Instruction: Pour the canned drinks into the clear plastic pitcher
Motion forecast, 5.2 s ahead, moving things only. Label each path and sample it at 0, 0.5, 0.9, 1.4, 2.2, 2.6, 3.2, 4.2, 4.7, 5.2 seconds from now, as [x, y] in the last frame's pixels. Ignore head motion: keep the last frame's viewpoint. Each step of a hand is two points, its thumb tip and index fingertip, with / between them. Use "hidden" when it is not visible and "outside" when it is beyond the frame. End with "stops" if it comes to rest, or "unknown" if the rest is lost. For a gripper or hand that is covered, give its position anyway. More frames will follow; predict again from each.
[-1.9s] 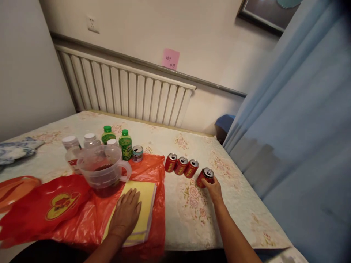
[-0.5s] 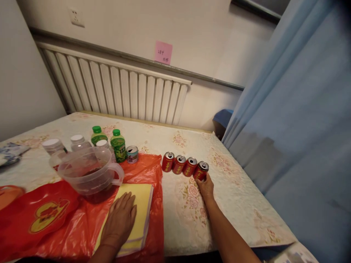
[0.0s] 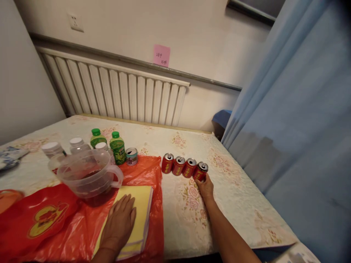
green drink can: [132, 156] [132, 156] [132, 156] [132, 156] [132, 156] [132, 156] [132, 156] [132, 161] [145, 187] [140, 223]
left hand: [134, 208]/[135, 199] [134, 208]/[135, 199] [134, 208]/[134, 199] [134, 207]/[134, 199] [134, 208]/[134, 199] [133, 208]/[134, 199] [130, 210]/[133, 200] [128, 214]/[133, 202] [129, 214]/[131, 200] [134, 247]/[134, 211]
right hand: [197, 179]/[201, 173] [197, 179]/[201, 173] [197, 179]/[201, 173] [197, 179]/[201, 173] [197, 179]/[202, 172] [199, 184]/[206, 177] [166, 180]/[168, 173] [130, 161]/[136, 149] [143, 189]/[149, 168] [141, 237]/[144, 198]

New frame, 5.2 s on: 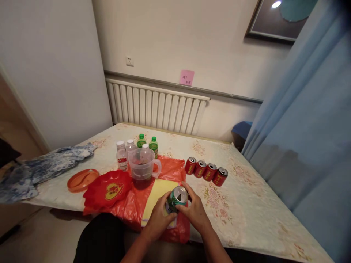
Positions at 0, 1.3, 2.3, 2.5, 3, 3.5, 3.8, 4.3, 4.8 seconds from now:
green drink can: [177, 200] [173, 213] [166, 193] [163, 194] [161, 196] [162, 199] [163, 200] [163, 200] [164, 187]
clear plastic pitcher: [142, 167] [142, 167] [142, 167] [142, 167] [142, 167] [141, 166] [136, 165] [147, 152] [179, 173]
left hand: [174, 214]/[171, 192] [171, 229]/[175, 202] [160, 204]/[168, 186] [156, 204]/[165, 187] [154, 207]/[162, 190] [154, 211]/[163, 194] [154, 213]/[163, 196] [154, 212]/[164, 195] [158, 197]/[165, 180]
right hand: [180, 206]/[181, 182] [180, 211]/[183, 189] [166, 201]/[166, 199] [170, 195]/[169, 195] [161, 162]/[159, 164] [150, 161]/[152, 170] [146, 159]/[150, 166] [162, 141]/[166, 149] [194, 154]/[204, 167]

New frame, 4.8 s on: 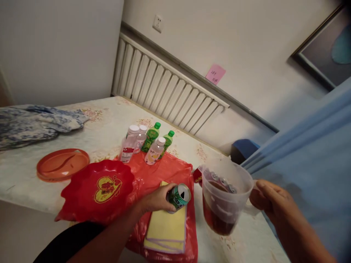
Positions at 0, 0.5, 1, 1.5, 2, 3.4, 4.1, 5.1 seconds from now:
clear plastic pitcher: [224, 197] [221, 221] [218, 220] stops
right hand: [256, 180]/[266, 201] [244, 201]/[251, 219] [236, 200]/[246, 217] [233, 199]/[243, 215] [230, 199]/[242, 214] [229, 199]/[239, 214] stops

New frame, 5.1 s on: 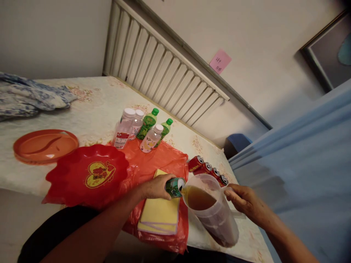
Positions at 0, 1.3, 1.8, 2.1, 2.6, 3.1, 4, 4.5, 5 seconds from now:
clear plastic pitcher: [211, 209] [207, 199] [195, 171] [189, 158] [164, 147] [156, 149] stops
left hand: [170, 200]/[181, 181] [170, 199]/[178, 179] [166, 200]/[175, 177] [165, 203]/[174, 179] [164, 209]/[173, 183] [165, 206]/[175, 180] [168, 202]/[178, 179] [169, 203]/[178, 182] [167, 204]/[177, 183]
right hand: [223, 189]/[232, 202] [231, 183]/[236, 199] unknown

